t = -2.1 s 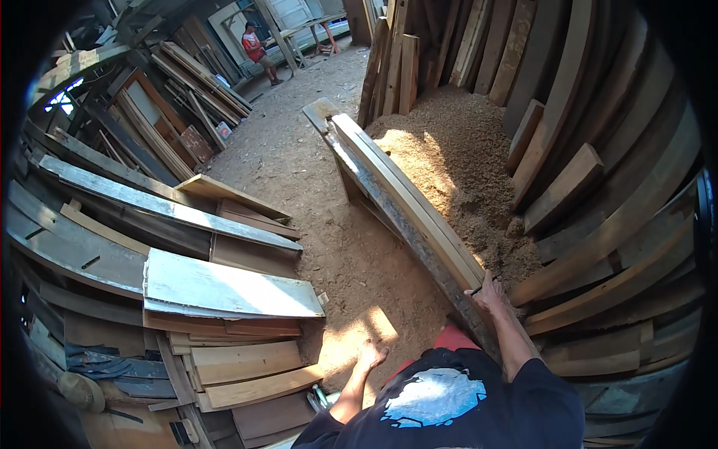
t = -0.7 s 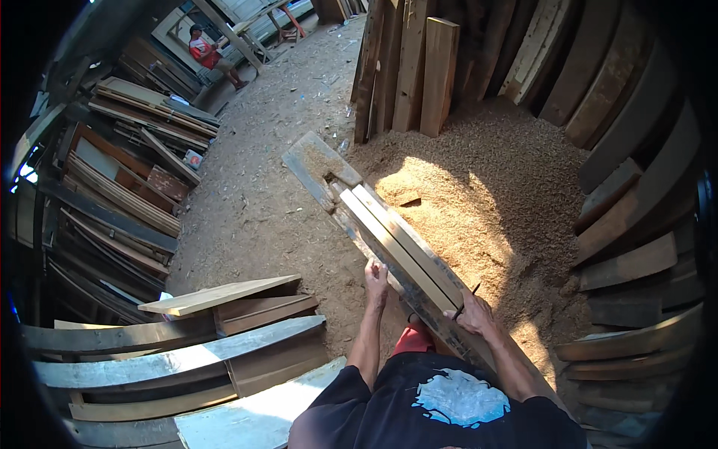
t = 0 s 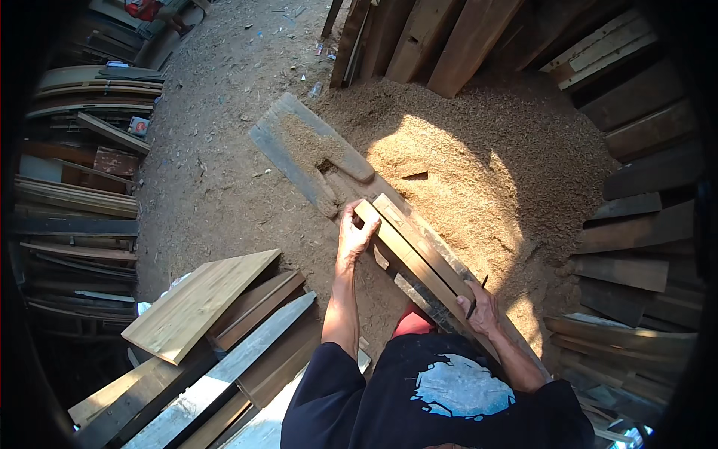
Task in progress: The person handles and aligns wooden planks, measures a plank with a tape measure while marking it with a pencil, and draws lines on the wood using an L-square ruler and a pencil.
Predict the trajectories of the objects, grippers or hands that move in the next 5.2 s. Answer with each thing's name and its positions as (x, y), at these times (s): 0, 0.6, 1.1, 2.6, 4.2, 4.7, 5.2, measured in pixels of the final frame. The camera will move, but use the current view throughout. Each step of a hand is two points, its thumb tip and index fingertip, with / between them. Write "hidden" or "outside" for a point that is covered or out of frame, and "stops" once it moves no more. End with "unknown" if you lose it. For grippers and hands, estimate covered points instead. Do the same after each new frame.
long pale wooden plank: (413, 262) (419, 275) (421, 274) (421, 274) (544, 389) stops
long pale wooden plank: (425, 247) (427, 250) (432, 244) (429, 260) (550, 383) stops
dark pencil: (478, 294) (481, 297) (488, 289) (471, 303) (476, 422) (507, 419) (512, 430)
left hand: (379, 219)/(365, 201) (368, 230)/(357, 209) (368, 230)/(357, 210) (369, 205)/(370, 204) (480, 327)/(510, 324) (522, 383)/(540, 379) (540, 405)/(553, 403)
right hand: (460, 298)/(468, 283) (465, 297)/(471, 282) (474, 285)/(479, 278) (451, 319)/(471, 286) (476, 421)/(479, 418) (509, 420)/(509, 418) (451, 417)/(445, 417)

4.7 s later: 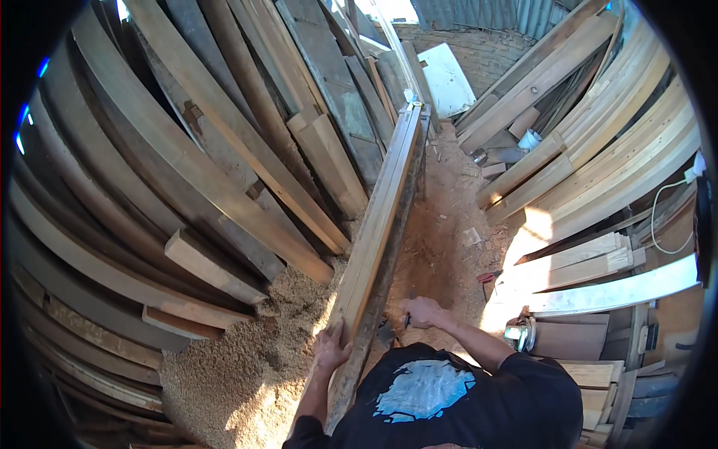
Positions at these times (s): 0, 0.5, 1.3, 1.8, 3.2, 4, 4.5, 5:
dark pencil: (407, 319) (438, 257) (466, 186) (453, 156) hidden (405, 152) hidden hidden
yellow and black tape measure: (416, 104) (416, 104) (416, 104) (416, 104) (421, 95) (405, 149) (411, 155) (404, 166)
left hand: (351, 346)/(339, 322) (382, 261)/(373, 237) (397, 205)/(388, 184) (410, 165)/(402, 149) (415, 158)/(401, 141) (403, 171)/(403, 173) (377, 256)/(377, 256) (363, 284)/(365, 278)
right hand: (403, 320)/(408, 310) (470, 322)/(476, 324) (461, 187)/(465, 188) (450, 154)/(455, 156) (422, 98)/(419, 99) (409, 154)/(397, 157) (415, 164)/(410, 170) (406, 170)/(397, 176)

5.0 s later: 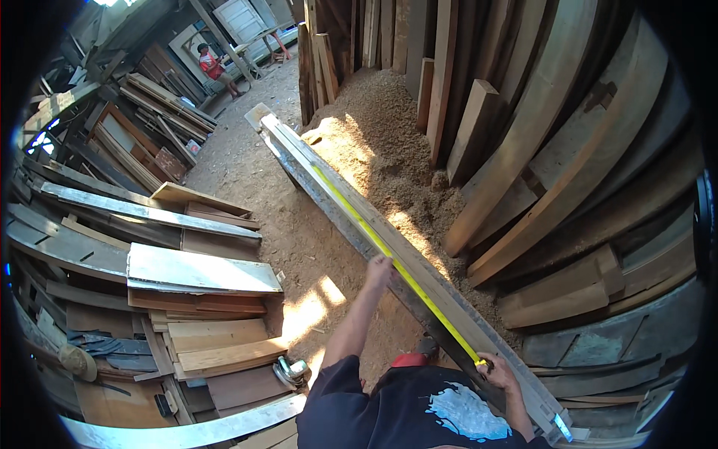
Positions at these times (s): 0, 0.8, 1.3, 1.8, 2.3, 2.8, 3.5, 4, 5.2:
dark pencil: hidden (466, 342) (465, 342) (448, 325) (448, 316) (456, 329) (541, 417) (548, 424) (547, 425)
yellow and black tape measure: (482, 366) (457, 338) (455, 341) (444, 321) (443, 315) (450, 326) (537, 418) (548, 424) (546, 424)
left hand: (395, 257)/(399, 261) (375, 227)/(380, 233) (352, 209)/(357, 214) (362, 221)/(364, 225) (359, 215)/(361, 218) (377, 234)/(378, 237) (439, 297)/(436, 297) (450, 302)/(443, 301) (450, 301)/(444, 302)
right hand: (479, 368)/(481, 355) (451, 341)/(454, 327) (450, 344)/(454, 332) (437, 323)/(442, 313) (435, 317)/(441, 306) (444, 331)/(450, 319) (529, 423)/(538, 409) (540, 429)/(550, 415) (539, 428)/(549, 416)

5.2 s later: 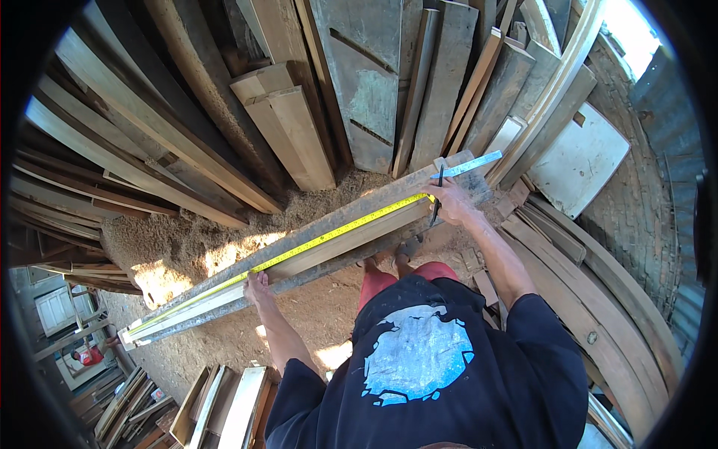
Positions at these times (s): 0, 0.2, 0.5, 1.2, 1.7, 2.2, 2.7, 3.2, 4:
dark pencil: (438, 195) (438, 194) (439, 193) (437, 193) (436, 192) (406, 264) (409, 263) (447, 218) (445, 195)
yellow and black tape measure: (433, 199) (433, 199) (434, 199) (433, 197) (432, 197) (405, 263) (408, 262) (449, 211) (469, 190)
left hand: (248, 270)/(250, 274) (248, 270)/(250, 273) (249, 270)/(249, 274) (248, 271)/(249, 274) (248, 271)/(249, 276) (222, 297)/(226, 299) (249, 265)/(254, 264) (368, 246)/(352, 220) (349, 254)/(363, 235)
right hand: (436, 208)/(425, 191) (438, 208)/(425, 191) (438, 207)/(425, 191) (439, 207)/(424, 191) (437, 206)/(423, 190) (411, 271)/(394, 263) (414, 270)/(401, 261) (444, 221)/(444, 204) (438, 187)/(436, 188)

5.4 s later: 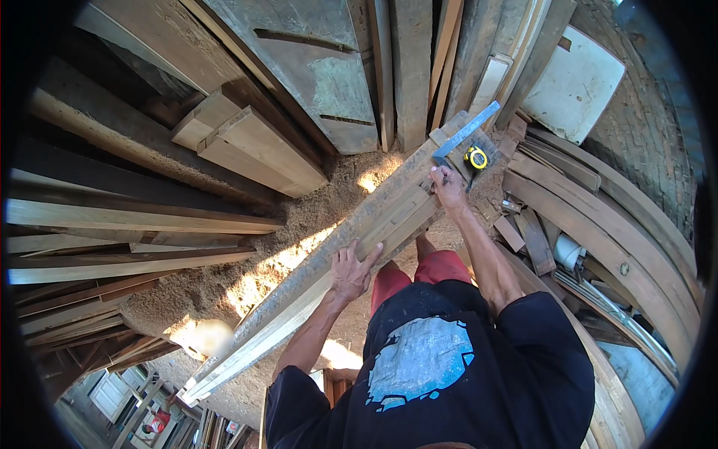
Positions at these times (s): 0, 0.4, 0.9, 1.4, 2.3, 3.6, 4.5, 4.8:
dark pencil: (442, 175) (442, 176) (442, 175) (495, 152) (502, 163) hidden hidden hidden
yellow and black tape measure: (477, 158) (477, 158) (477, 158) (475, 155) (489, 161) (264, 363) (230, 329) (229, 332)
left hand: (366, 271)/(382, 245) (365, 270)/(382, 245) (366, 270)/(382, 244) (365, 269)/(381, 244) (363, 267)/(377, 241) (328, 353)/(315, 345) (268, 365)/(265, 360) (245, 365)/(245, 358)
right hand: (432, 167)/(431, 180) (431, 168)/(431, 181) (430, 168)/(428, 179) (472, 153)/(481, 144) (497, 146)/(483, 149) (270, 364)/(259, 353) (235, 332)/(236, 328) (233, 334)/(236, 332)

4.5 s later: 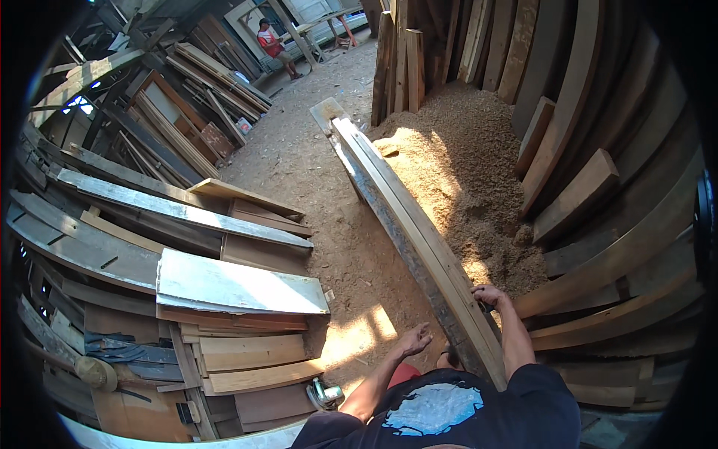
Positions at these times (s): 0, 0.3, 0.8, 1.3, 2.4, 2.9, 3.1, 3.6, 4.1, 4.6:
long pale wooden plank: (430, 256) (430, 256) (430, 256) (430, 256) (388, 219) (383, 221) (380, 220) (380, 225) (377, 225) hidden
long pale wooden plank: (440, 249) (440, 249) (440, 249) (440, 249) (401, 218) (392, 215) (389, 215) (391, 219) (387, 219) hidden
yellow and black tape measure: (481, 296) (478, 293) (454, 245) (439, 223) (383, 169) (375, 155) (370, 153) (372, 153) (371, 153) hidden
left hand: (431, 338)/(426, 322) (439, 307)/(435, 296) (382, 288)/(382, 283) (353, 251)/(353, 251) (359, 159)/(361, 172) (340, 151)/(343, 157) (326, 136)/(328, 137) (335, 125)/(341, 126) (335, 112)/(342, 115) (332, 115)/(340, 119)
right hand: (473, 299)/(469, 293) (470, 293)/(465, 290) (445, 238)/(444, 238) (426, 218)/(428, 225) (382, 173)/(380, 174) (368, 160)/(375, 164) (363, 158)/(375, 162) stops

